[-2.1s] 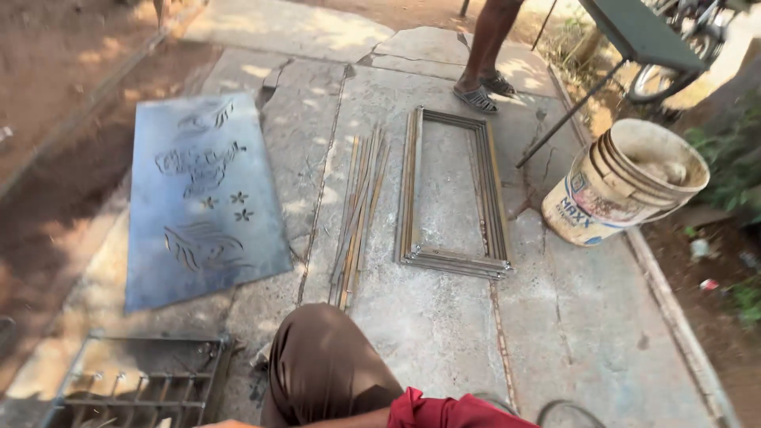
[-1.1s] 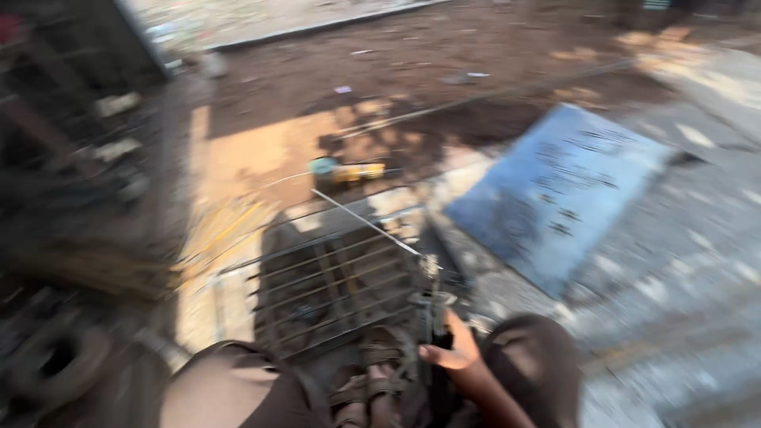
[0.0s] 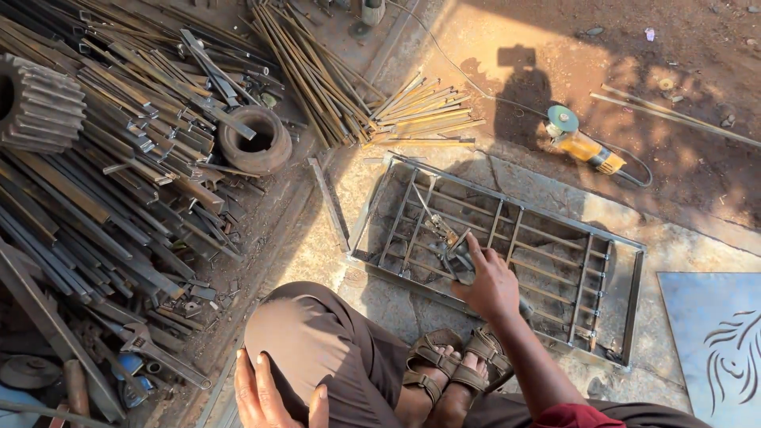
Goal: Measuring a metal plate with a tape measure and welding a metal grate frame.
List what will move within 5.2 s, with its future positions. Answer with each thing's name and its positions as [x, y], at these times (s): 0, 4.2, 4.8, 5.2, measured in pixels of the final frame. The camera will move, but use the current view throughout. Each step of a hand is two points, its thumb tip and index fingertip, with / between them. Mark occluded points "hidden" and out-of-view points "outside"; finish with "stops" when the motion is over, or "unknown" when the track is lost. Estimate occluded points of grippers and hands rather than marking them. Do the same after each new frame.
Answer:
right hand: [455, 286]/[472, 232] [446, 286]/[474, 236] [444, 287]/[471, 238] [441, 292]/[472, 244]

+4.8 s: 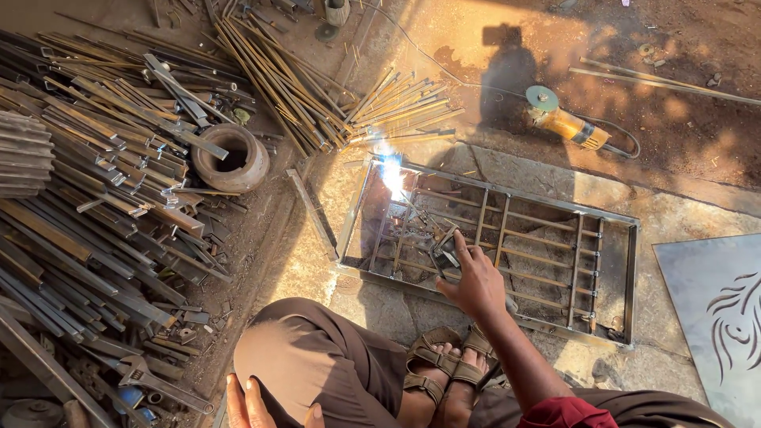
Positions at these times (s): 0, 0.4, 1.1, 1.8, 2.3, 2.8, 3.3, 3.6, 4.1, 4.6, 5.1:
black welding electrode holder with rod: [447, 258] [445, 261] [439, 271] [438, 270] [438, 271] [439, 271] [439, 269] [440, 269] [442, 281] stops
right hand: [440, 283]/[461, 229] [438, 288]/[463, 235] [434, 300]/[456, 245] [433, 300]/[456, 245] [432, 299]/[454, 245] [432, 300]/[455, 245] [433, 301]/[456, 246] [434, 300]/[457, 247] [436, 311]/[457, 255] [434, 313]/[454, 257] [430, 312]/[452, 257]

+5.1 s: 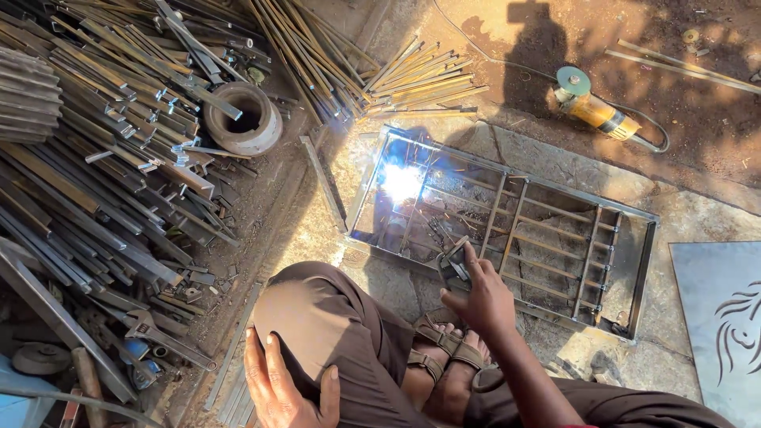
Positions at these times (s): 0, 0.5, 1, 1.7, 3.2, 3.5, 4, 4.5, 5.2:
black welding electrode holder with rod: [454, 265] [453, 266] [452, 267] [456, 264] [445, 281] [444, 282] [443, 282] [447, 300] [441, 296]
right hand: [444, 295]/[472, 241] [444, 296]/[473, 241] [443, 298]/[470, 243] [445, 298]/[473, 242] [437, 314]/[462, 256] [437, 315]/[462, 256] [436, 314]/[461, 256] [439, 334]/[458, 268] [435, 330]/[453, 268]

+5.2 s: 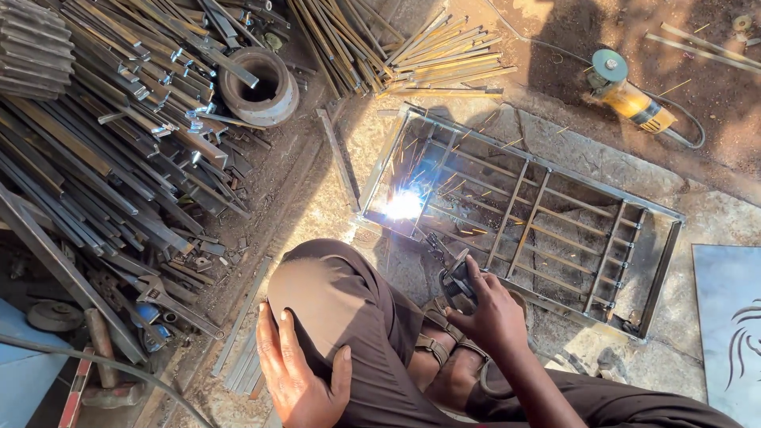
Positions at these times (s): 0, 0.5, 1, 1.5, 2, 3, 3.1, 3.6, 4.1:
black welding electrode holder with rod: [457, 281] [454, 281] [454, 282] [504, 256] [493, 242] [500, 221] [508, 224] [489, 223] [511, 222]
right hand: [448, 314]/[471, 253] [445, 313]/[468, 251] [444, 313]/[467, 250] [486, 266]/[503, 244] [489, 243]/[494, 234] [480, 229]/[502, 220] [487, 227]/[498, 221] [476, 230]/[490, 222] [493, 225]/[517, 218]

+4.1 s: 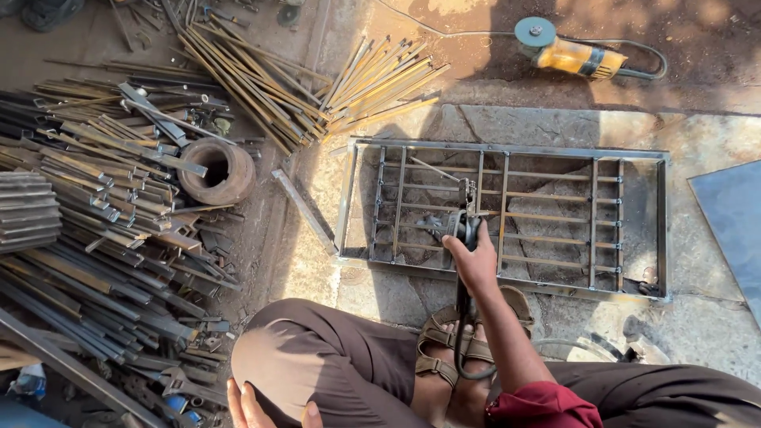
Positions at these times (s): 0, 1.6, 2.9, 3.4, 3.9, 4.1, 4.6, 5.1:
black welding electrode holder with rod: [466, 229] [464, 234] [461, 233] [457, 235] [464, 247] [464, 259] stops
right hand: [446, 239]/[475, 222] [452, 240]/[461, 230] [447, 239]/[457, 228] [443, 243]/[455, 235] [452, 252]/[459, 242] [453, 264]/[461, 257] stops

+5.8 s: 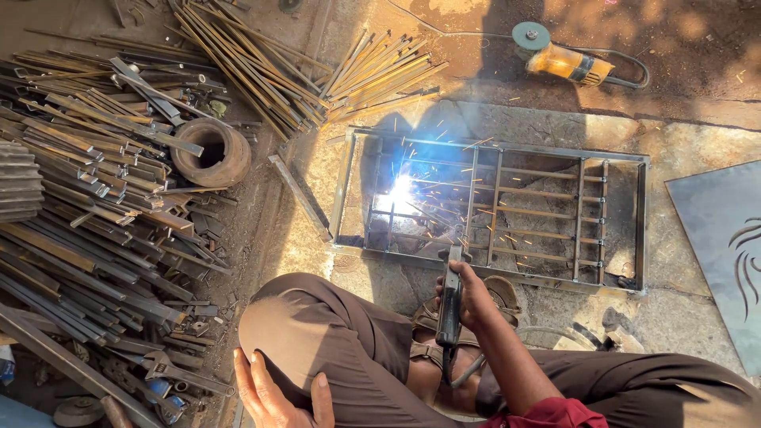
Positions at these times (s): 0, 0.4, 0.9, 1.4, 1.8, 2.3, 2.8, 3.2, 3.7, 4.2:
black welding electrode holder with rod: [453, 271] [455, 284] [456, 296] [456, 296] [455, 296] [463, 299] [459, 283] [394, 251] [397, 241] [395, 233]
left hand: [321, 371]/[252, 354] [322, 366]/[254, 351] [325, 370]/[257, 351] [325, 370]/[259, 352] [326, 369]/[259, 352] [327, 367]/[260, 350] [327, 368]/[261, 352] [336, 367]/[274, 352] stops
right hand: [454, 263]/[446, 272] [446, 290]/[449, 283] [445, 302]/[451, 296] [448, 301]/[452, 296] [449, 301]/[451, 299] [463, 296]/[457, 304] [451, 319]/[458, 299] [427, 305]/[414, 253] [424, 290]/[419, 241] [415, 286]/[418, 236]

